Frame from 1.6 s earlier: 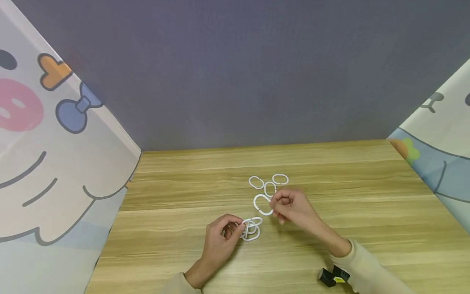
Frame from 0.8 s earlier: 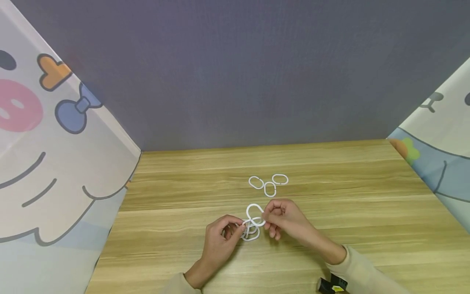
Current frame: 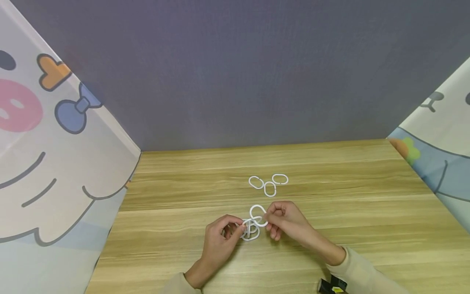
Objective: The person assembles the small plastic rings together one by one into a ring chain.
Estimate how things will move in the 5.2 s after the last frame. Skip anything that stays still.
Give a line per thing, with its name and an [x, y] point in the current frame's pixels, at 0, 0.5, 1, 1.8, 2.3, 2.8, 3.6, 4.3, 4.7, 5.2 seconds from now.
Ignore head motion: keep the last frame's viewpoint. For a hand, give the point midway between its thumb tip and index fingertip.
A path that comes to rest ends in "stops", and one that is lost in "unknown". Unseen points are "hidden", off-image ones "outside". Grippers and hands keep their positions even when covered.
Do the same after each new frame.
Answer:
white plastic ring: [259, 216] [261, 218] [263, 223] [260, 230] [256, 228] stops
right hand: [264, 225] [266, 221] [266, 224] [262, 230] [261, 229] [265, 219] [270, 195] stops

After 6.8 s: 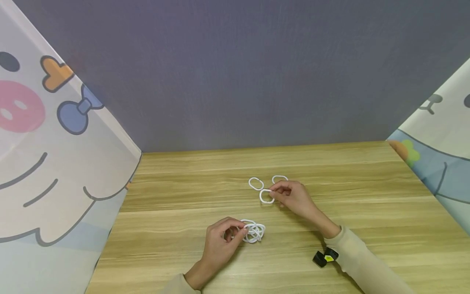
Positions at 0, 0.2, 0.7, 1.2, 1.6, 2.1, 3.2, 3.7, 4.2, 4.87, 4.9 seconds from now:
white plastic ring: [267, 196] [265, 199] [261, 203] [258, 210] [257, 217] [257, 221] [260, 219] [265, 224] [264, 218] stops
right hand: [271, 197] [270, 199] [266, 205] [262, 211] [259, 217] [258, 220] [267, 220] [270, 226] [272, 221] [274, 216] [274, 216]

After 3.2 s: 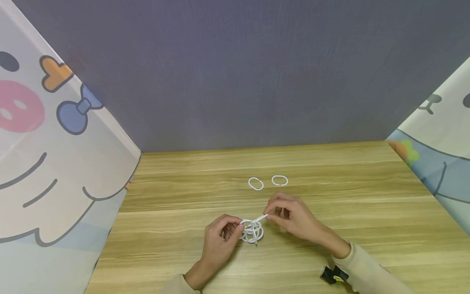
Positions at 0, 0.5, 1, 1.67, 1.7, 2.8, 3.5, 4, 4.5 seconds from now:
right hand: [266, 220] [270, 226] [271, 221] [274, 216] [274, 216] [266, 229] [265, 234] [264, 229] [263, 213]

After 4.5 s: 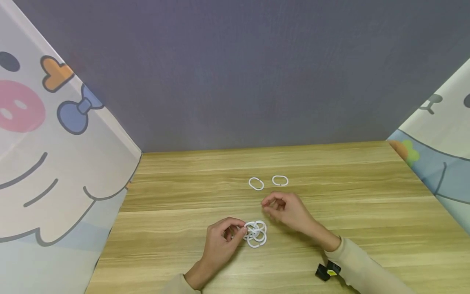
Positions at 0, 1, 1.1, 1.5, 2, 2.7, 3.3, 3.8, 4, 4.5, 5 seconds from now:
white plastic ring: [256, 184] [256, 184] [256, 184] [256, 188] [257, 195] [260, 191] [262, 192] [261, 195] [262, 196] [265, 199] [266, 203]
right hand: [264, 213] [260, 196] [260, 196] [260, 200] [262, 204] [265, 194] [266, 195] [268, 199] [269, 201] [272, 206] [273, 211]

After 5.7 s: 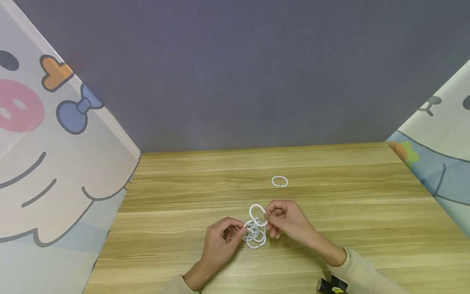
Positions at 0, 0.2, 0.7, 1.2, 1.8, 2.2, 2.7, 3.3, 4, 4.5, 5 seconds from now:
white plastic ring: [258, 215] [259, 216] [260, 217] [264, 219] [268, 225] [268, 229] [267, 230] [264, 236] [260, 232] hidden hidden
left hand: [245, 234] [246, 234] [246, 233] [245, 233] [244, 231] [243, 229] [247, 236] [254, 244] [250, 241] [249, 238] [248, 238]
right hand: [266, 223] [266, 224] [266, 226] [270, 220] [269, 226] [270, 231] [269, 234] [267, 240] [266, 236] [273, 207] [280, 188]

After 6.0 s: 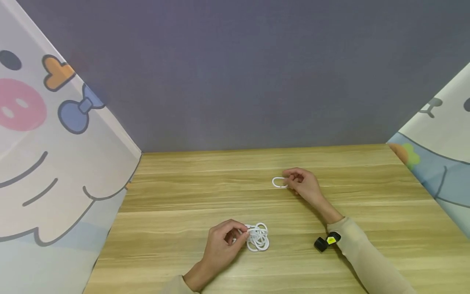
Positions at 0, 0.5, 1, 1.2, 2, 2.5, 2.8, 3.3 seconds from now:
white plastic ring: [280, 182] [280, 183] [283, 181] [284, 181] [284, 184] [281, 186] [279, 188] [277, 193]
right hand: [286, 179] [282, 184] [284, 184] [286, 184] [289, 182] [287, 186] [285, 189] [284, 197]

